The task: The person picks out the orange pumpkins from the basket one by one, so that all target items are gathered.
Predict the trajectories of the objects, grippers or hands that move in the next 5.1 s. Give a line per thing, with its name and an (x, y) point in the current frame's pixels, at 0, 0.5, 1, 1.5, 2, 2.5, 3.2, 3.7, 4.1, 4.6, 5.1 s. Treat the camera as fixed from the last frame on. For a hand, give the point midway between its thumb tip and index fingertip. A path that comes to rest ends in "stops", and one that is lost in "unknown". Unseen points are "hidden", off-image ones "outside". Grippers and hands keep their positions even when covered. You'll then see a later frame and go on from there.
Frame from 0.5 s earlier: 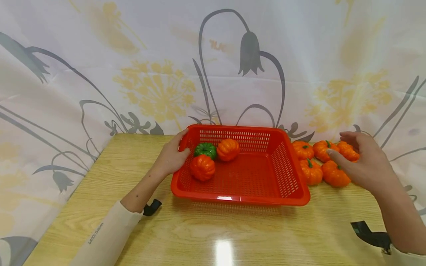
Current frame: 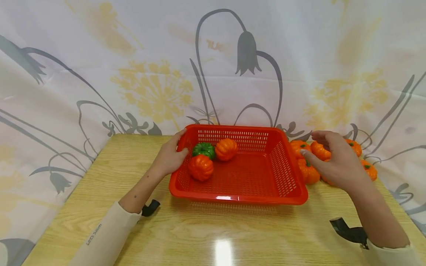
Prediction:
small orange pumpkin: (226, 149) (226, 149) (226, 149) (226, 149) (226, 149) (226, 152) (236, 148) (249, 153) (267, 156) (294, 167) (311, 175)
right hand: (307, 143) (287, 145) (264, 134) (239, 136) (227, 143) (228, 148) (237, 147) (250, 152) (267, 157) (292, 167) (309, 174)

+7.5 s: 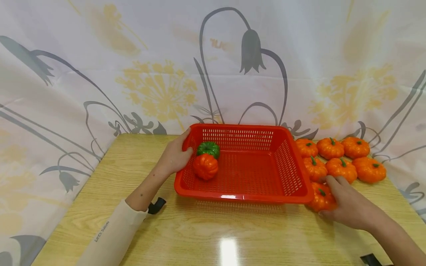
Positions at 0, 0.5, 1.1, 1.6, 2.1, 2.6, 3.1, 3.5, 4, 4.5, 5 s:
right hand: (319, 199) (321, 195) (316, 181) (281, 167) (253, 163) (235, 153) (216, 153) (209, 153) (207, 159) (207, 163) (212, 165)

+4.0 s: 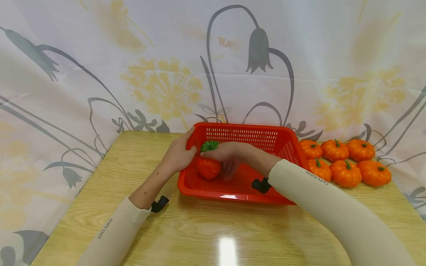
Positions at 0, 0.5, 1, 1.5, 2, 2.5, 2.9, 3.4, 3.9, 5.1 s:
small orange pumpkin: (209, 167) (210, 169) (215, 168) (222, 165) (233, 165) (243, 170) (255, 175) (271, 181) (286, 183) (326, 182)
right hand: (210, 159) (210, 162) (216, 164) (225, 162) (236, 163) (246, 170) (257, 174) (274, 181) (290, 181) (332, 184)

